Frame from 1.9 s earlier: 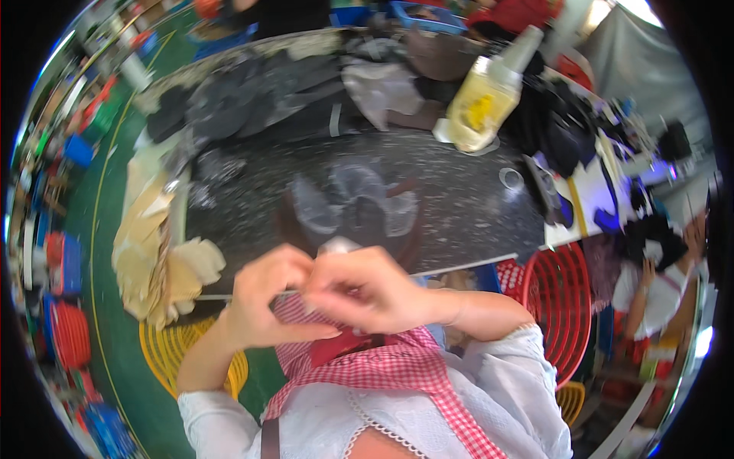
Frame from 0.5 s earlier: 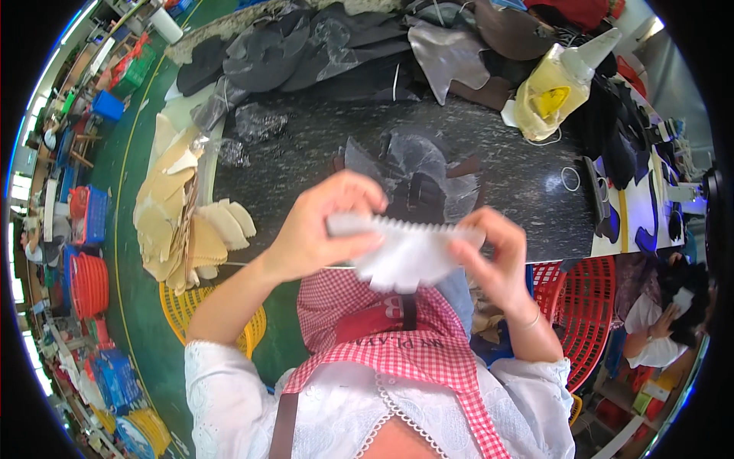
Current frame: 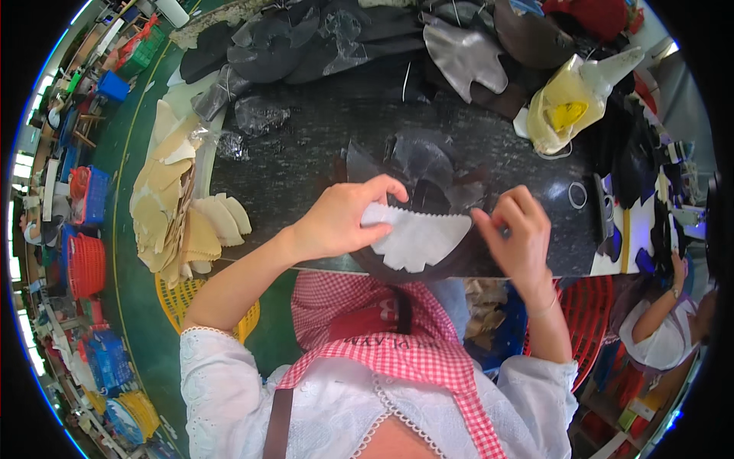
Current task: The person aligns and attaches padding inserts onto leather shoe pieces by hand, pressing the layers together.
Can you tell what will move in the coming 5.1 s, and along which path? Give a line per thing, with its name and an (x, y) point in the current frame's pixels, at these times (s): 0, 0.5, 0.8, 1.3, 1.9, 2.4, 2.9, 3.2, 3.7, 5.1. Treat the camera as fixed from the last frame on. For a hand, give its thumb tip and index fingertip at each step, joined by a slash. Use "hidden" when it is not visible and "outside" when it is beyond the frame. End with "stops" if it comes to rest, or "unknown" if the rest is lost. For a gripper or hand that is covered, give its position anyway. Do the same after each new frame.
brown notched leather piece: (463, 57) (463, 57) (486, 33) (504, 136) (476, 153) (452, 136) (464, 173) (477, 155) (471, 161) (483, 156)
left hand: (387, 230)/(401, 200) (390, 303)/(407, 245) (420, 129)/(424, 83) (450, 139)/(473, 103) (402, 135)/(415, 124) (386, 113)/(393, 108) (428, 130)/(438, 123) (433, 149)/(443, 136) (432, 168)/(446, 156) (431, 139)/(429, 80)
right hand: (469, 232)/(486, 229) (429, 89)/(442, 65) (469, 56)/(472, 50) (475, 144)/(477, 138) (435, 155)/(438, 147) (450, 169)/(446, 167) (473, 171)/(468, 171) (459, 164)/(459, 159) (451, 172)/(457, 169) (474, 166)/(480, 181)

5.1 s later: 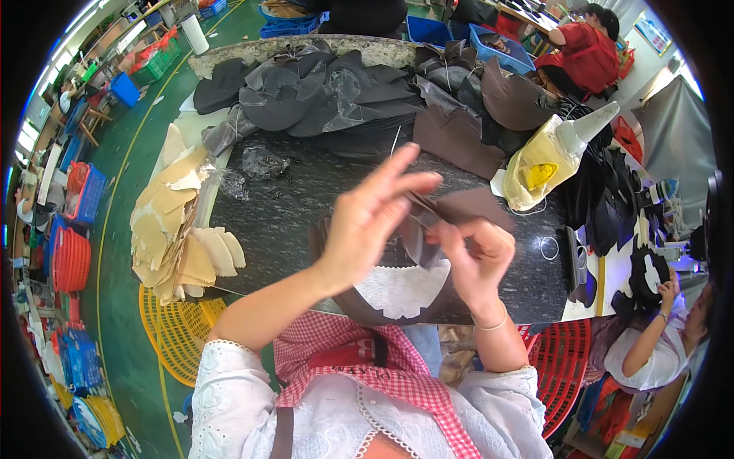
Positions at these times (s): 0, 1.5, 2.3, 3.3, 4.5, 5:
brown notched leather piece: (450, 216) (441, 206) (431, 209) (446, 191) (406, 309) (383, 343)
left hand: (404, 201)/(407, 149) (429, 177)/(434, 166) (415, 183)/(419, 154) (398, 172)/(411, 159) (383, 340)/(409, 326) (342, 376)/(386, 322)
right hand: (441, 224)/(446, 237) (424, 248)/(434, 237) (431, 274)/(439, 264) (430, 198)/(438, 194) (436, 309)/(391, 311) (398, 366)/(378, 346)

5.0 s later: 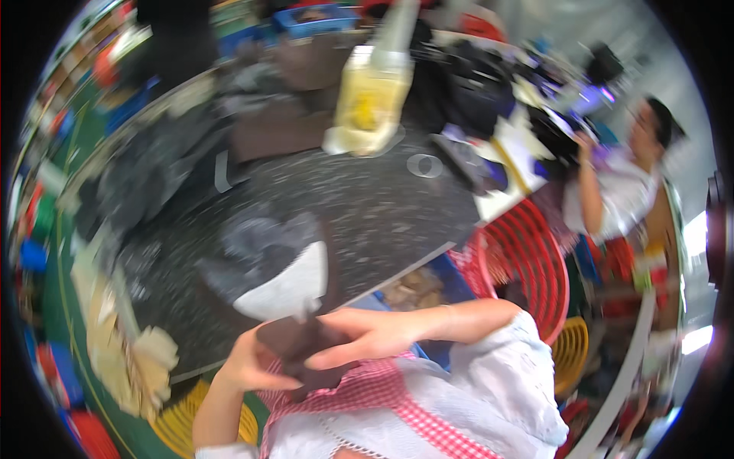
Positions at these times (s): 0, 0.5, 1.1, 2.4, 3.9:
brown notched leather piece: (300, 350) (300, 333) (300, 325) (268, 279) (281, 271)
left hand: (290, 396)/(297, 328) (284, 370)/(294, 301) (265, 356)/(271, 292) (241, 282)/(226, 245) (290, 346)/(302, 309)
right hand: (314, 366)/(297, 355) (347, 292)/(325, 302) (360, 269)/(334, 249) (316, 288)/(286, 283) (278, 227)/(276, 218)

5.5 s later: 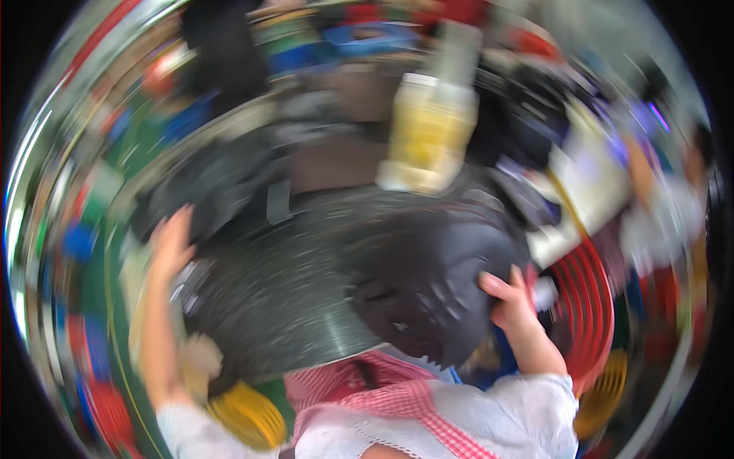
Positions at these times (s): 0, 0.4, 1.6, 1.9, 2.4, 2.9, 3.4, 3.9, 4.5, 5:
brown notched leather piece: (436, 281) (566, 336) hidden hidden hidden hidden hidden hidden hidden hidden
stack of dark leather shoe pieces: (430, 285) (568, 336) hidden hidden hidden hidden hidden hidden hidden hidden
black leather shoe piece: (195, 195) hidden (327, 251) (316, 250) (297, 297) (292, 293) stops
white serrated padding insert: hidden hidden hidden hidden hidden (144, 307) (103, 298) (132, 329) (226, 371) (286, 347)
left hand: (186, 246)/(184, 207) (143, 196)/(131, 176) (228, 334)/(222, 325) (224, 340)/(216, 330) (159, 321)/(150, 313) (123, 324)/(124, 319) (98, 332)/(100, 330) (163, 330)/(153, 318) (257, 336)/(265, 338) (323, 358)/(312, 330)
right hand: (479, 282)/(470, 254) (580, 339)/(578, 339) (338, 325)/(318, 311) (322, 330)/(294, 313) (333, 344)/(313, 342) (165, 357)/(159, 334) (171, 358)/(163, 342) (211, 332)/(214, 339) (355, 337)/(369, 346) (362, 328)/(364, 322)

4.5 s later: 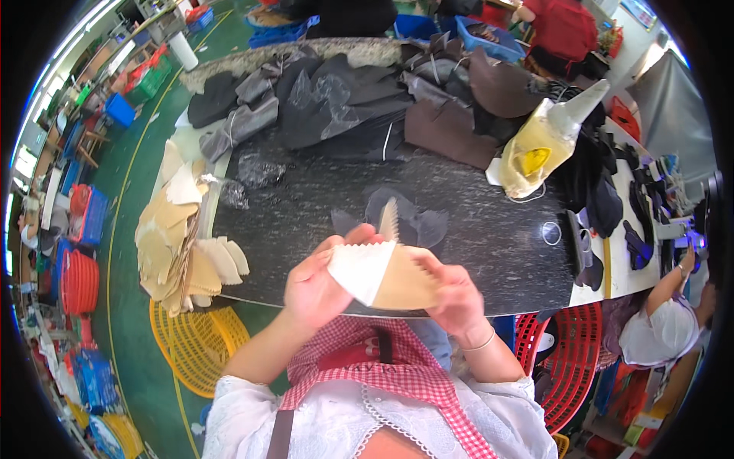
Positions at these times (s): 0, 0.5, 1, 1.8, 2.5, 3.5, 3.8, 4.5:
white serrated padding insert: (373, 271) (395, 273) (399, 243) (383, 277) stops
brown lobed leather piece: (450, 133) (450, 133) (450, 133) (456, 178) (432, 221) (429, 240) (448, 228) (462, 198)
left hand: (330, 256)/(339, 261) (375, 306)/(375, 275) (373, 289)/(380, 251) (440, 197)/(466, 178) (414, 261)/(433, 226) (389, 237)/(393, 182) (384, 229)/(389, 167) (446, 225)/(439, 216)
right hand: (433, 295)/(439, 309) (427, 291)/(429, 287) (422, 255)/(440, 255) (460, 156)/(454, 166) (422, 249)/(429, 242) (415, 252)/(408, 247) (429, 236)/(425, 244) (455, 208)/(454, 204)

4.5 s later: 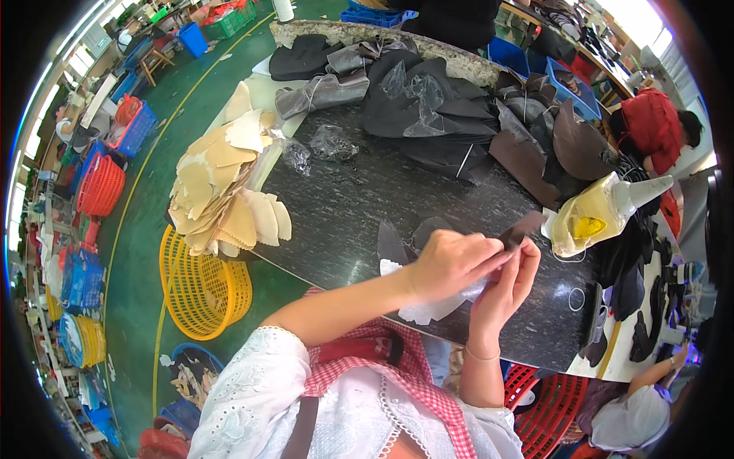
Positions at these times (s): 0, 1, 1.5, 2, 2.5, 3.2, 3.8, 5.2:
brown lobed leather piece: (514, 239) (402, 307) (411, 330) (418, 319) (426, 282) (426, 277) (424, 267) (437, 271)
left hand: (499, 261)/(497, 251) (377, 272)/(415, 258) (368, 345)/(404, 312) (370, 335)/(414, 308) (393, 279)/(419, 252) (391, 270)/(431, 241) (390, 254)/(413, 216) (367, 263)/(382, 259)
right hand: (510, 248)/(510, 243) (413, 338)/(421, 275) (463, 326)/(432, 309) (482, 323)/(444, 310) (472, 282)/(481, 258) (469, 275)/(474, 255) (424, 300)/(411, 280) (392, 326)/(403, 274)

